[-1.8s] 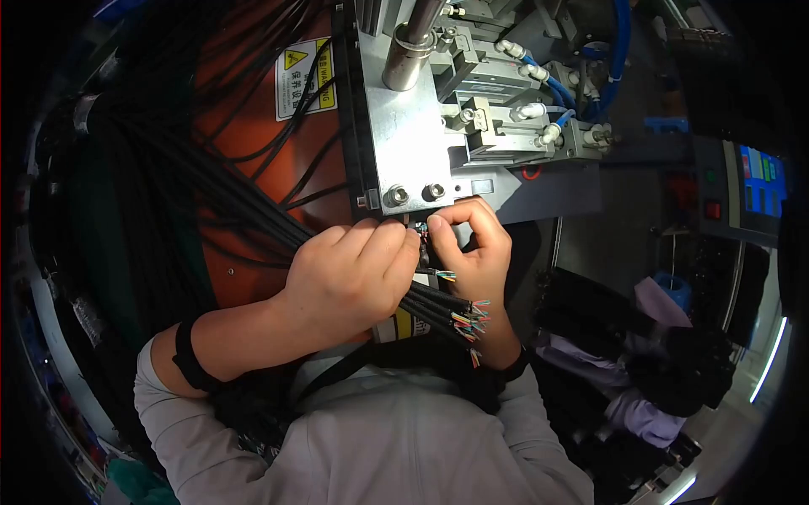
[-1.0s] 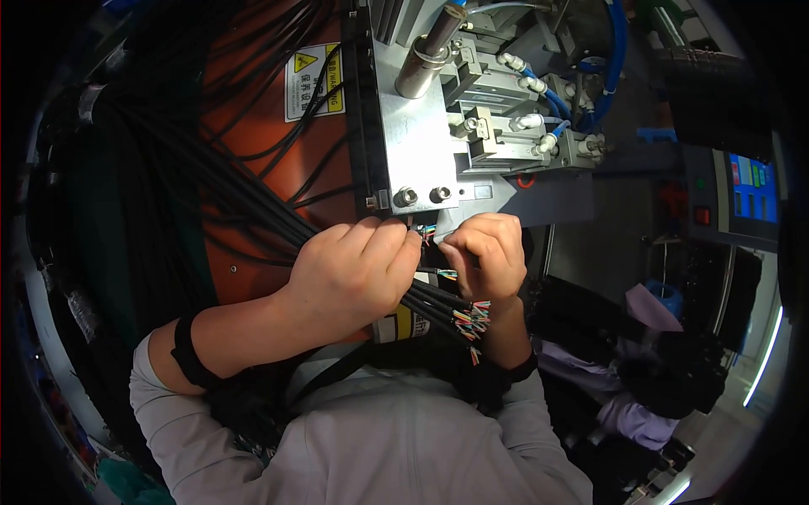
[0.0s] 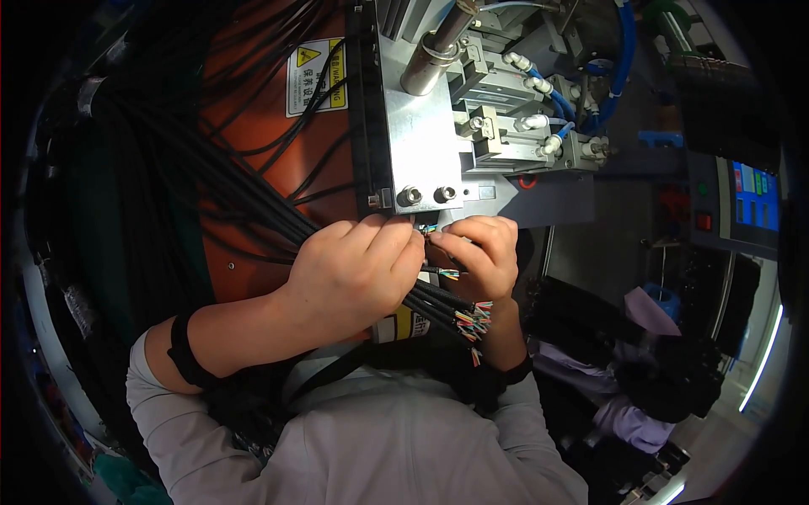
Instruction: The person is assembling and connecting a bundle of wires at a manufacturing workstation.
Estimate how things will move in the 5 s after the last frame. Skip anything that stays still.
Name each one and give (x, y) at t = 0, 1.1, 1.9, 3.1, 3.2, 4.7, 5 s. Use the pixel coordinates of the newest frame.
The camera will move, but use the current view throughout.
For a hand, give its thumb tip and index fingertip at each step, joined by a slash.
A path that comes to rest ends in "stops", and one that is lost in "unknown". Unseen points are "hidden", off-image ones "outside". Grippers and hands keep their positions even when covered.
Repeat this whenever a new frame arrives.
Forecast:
taped bundle of black cables: (243, 199) (238, 199) (238, 181) (244, 194) (241, 196) (244, 183) (242, 183)
left hand: (393, 255)/(411, 233) (381, 259)/(393, 239) (415, 285)/(422, 256) (400, 282)/(420, 249) (399, 278)/(420, 247) (411, 283)/(418, 259) (411, 274)/(420, 254)
right hand: (433, 250)/(437, 233) (432, 236)/(431, 232) (429, 279)/(442, 262) (439, 242)/(452, 243) (438, 239)/(450, 241) (438, 282)/(458, 267) (424, 272)/(447, 260)

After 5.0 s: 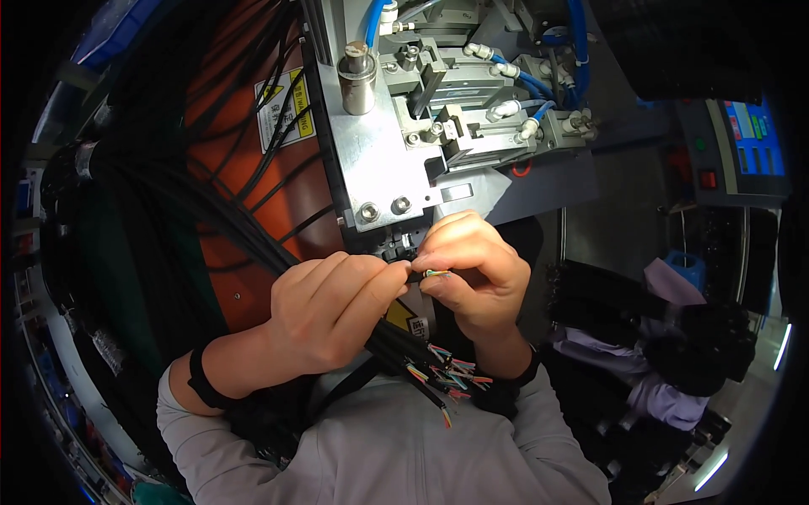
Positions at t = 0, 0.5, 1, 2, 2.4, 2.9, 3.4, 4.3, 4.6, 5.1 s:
left hand: (396, 283)/(399, 264) (373, 280)/(391, 274) (383, 289)/(407, 258) (376, 274)/(389, 248) (366, 275)/(371, 249) (395, 289)/(396, 263) (386, 298)/(395, 262) (379, 278)/(396, 249) (382, 274)/(392, 251) (361, 278)/(371, 255)
right hand: (407, 280)/(425, 266) (412, 262)/(435, 259) (431, 263)/(445, 257) (417, 233)/(422, 231) (424, 288)/(430, 278) (411, 275)/(429, 255) (422, 260)/(438, 261) (417, 238)/(427, 243) (417, 235)/(426, 239) (421, 242)/(429, 238)

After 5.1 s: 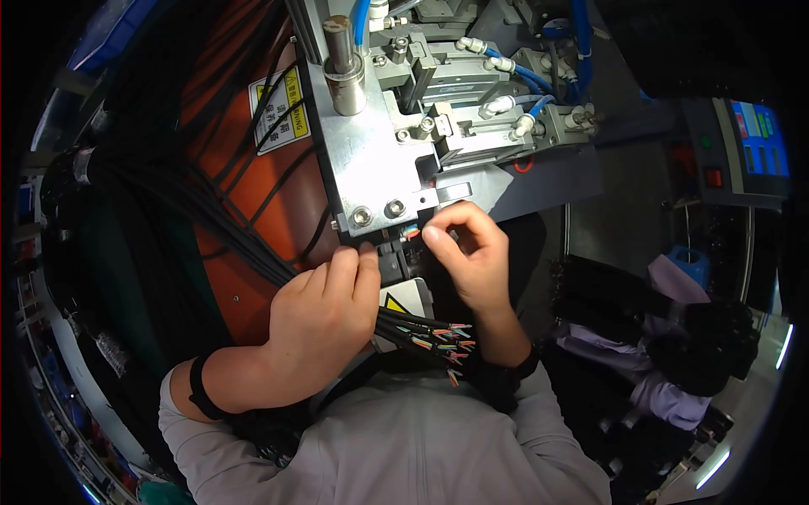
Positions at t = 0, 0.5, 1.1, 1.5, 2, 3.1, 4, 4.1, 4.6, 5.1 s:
taped bundle of black cables: (227, 230) (226, 232) (223, 231) (225, 233) (227, 237) (224, 220) (219, 228) (220, 229) (191, 208) (73, 199)
left hand: (360, 278)/(370, 256) (398, 296)/(408, 269) (394, 293)/(389, 273) (389, 296)/(404, 259) (379, 278)/(390, 252) (392, 281)/(394, 251) (390, 292)/(389, 265) (391, 295)/(389, 259) (415, 314)/(418, 256) (67, 281)/(47, 290)
right hand: (421, 241)/(430, 237) (430, 284)/(450, 268) (409, 273)/(430, 262) (430, 274)/(440, 270) (421, 241)/(429, 241) (444, 297)/(452, 285) (419, 263)/(435, 260) (422, 265)/(437, 261) (414, 288)/(425, 226) (346, 337)/(331, 324)

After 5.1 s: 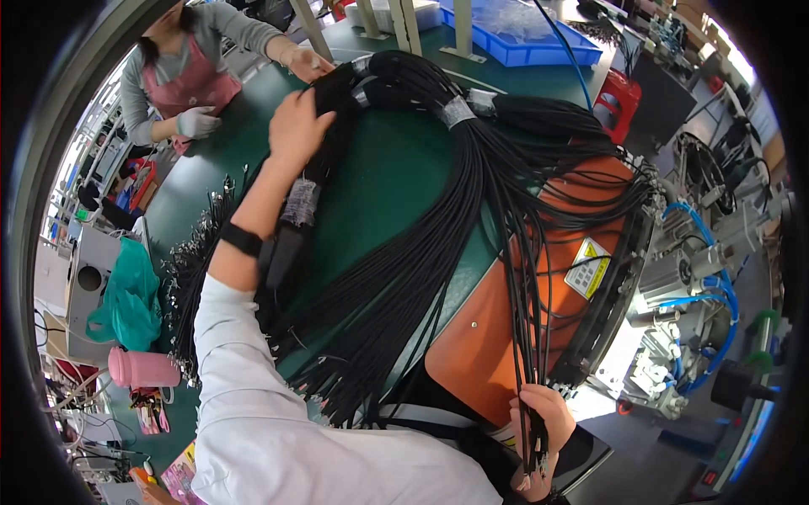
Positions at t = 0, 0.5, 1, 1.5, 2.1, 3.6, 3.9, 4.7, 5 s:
taped bundle of black cables: (465, 133) (473, 134) (465, 137) (429, 139) (445, 145) (546, 308) (540, 307) (531, 309) (516, 303)
left hand: (334, 121)/(312, 96) (276, 102)/(242, 91) (280, 107)/(249, 95) (270, 116)/(242, 113) (316, 118)/(292, 105) (552, 403)/(576, 400) (552, 400)/(569, 402) (547, 401)/(574, 400) (540, 402)/(567, 402)
right hand: (501, 407)/(517, 395) (501, 390)/(506, 385) (506, 391)/(514, 385) (507, 380)/(512, 371) (534, 400)/(550, 396) (563, 422)/(583, 416) (569, 419)/(586, 411) (568, 419)/(573, 421) (571, 404)/(574, 407)

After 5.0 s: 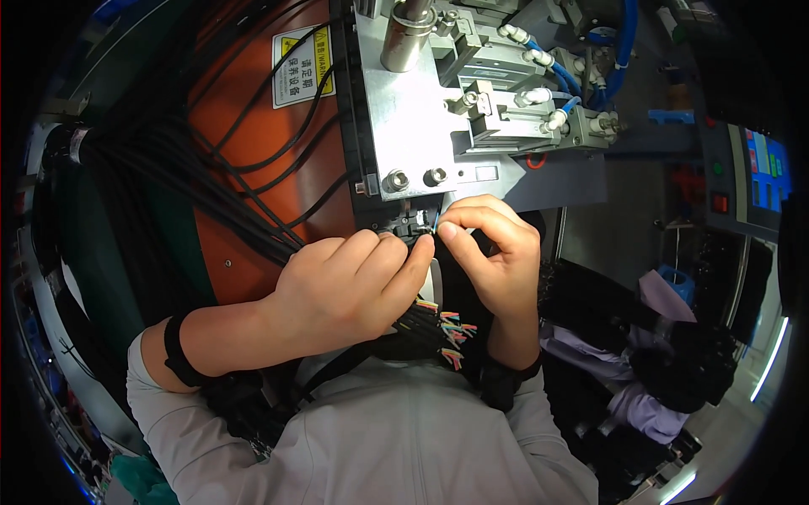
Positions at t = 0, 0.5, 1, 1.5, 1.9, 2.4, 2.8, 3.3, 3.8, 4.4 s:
taped bundle of black cables: (227, 205) (235, 209) (228, 197) (207, 192) (217, 188) (220, 193) (220, 194) (219, 194) (221, 198) (222, 202)
left hand: (390, 265)/(423, 239) (390, 245)/(395, 233) (366, 248)/(375, 225) (409, 292)/(434, 273) (402, 257)/(409, 233) (391, 256)/(402, 247) (390, 269)/(407, 239) (399, 268)/(407, 238) (396, 261)/(406, 238) (393, 269)/(409, 238)
right hand: (440, 228)/(448, 229) (431, 217)/(439, 219) (426, 224)/(432, 217) (438, 279)/(452, 263) (421, 248)/(447, 229) (420, 249)/(441, 236) (434, 254)/(455, 249) (432, 255)/(451, 248) (433, 247)/(450, 238) (435, 241)/(452, 238)

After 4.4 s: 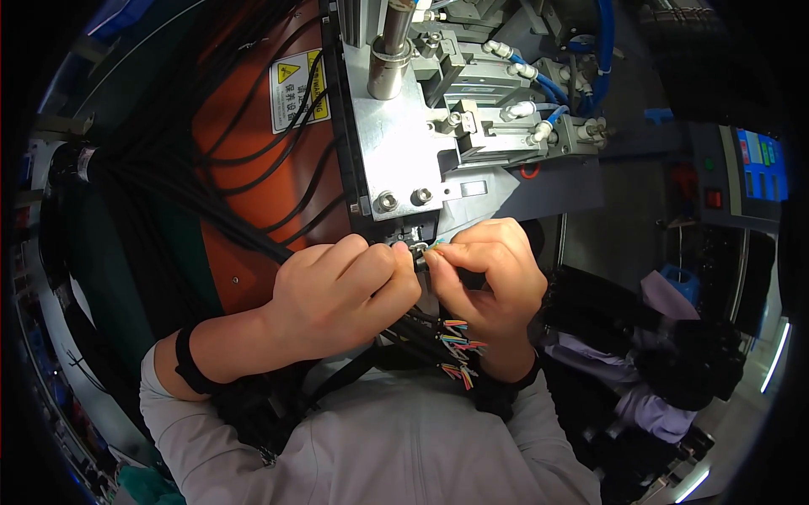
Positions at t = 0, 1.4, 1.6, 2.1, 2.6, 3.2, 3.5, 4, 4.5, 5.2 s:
left hand: (390, 283)/(403, 254) (384, 271)/(399, 241) (387, 265)/(399, 240) (369, 268)/(380, 246) (403, 281)/(410, 255) (391, 276)/(396, 259) (382, 267)/(406, 245) (382, 275)/(419, 257) (384, 275)/(422, 260) (387, 260)/(397, 245)
right hand: (428, 255)/(443, 252) (430, 233)/(435, 234) (429, 233)/(433, 237) (426, 227)/(433, 226) (414, 278)/(429, 257) (419, 266)/(438, 251) (440, 260)/(453, 252) (437, 244)/(448, 245) (442, 258)/(453, 258) (426, 236)/(432, 237)

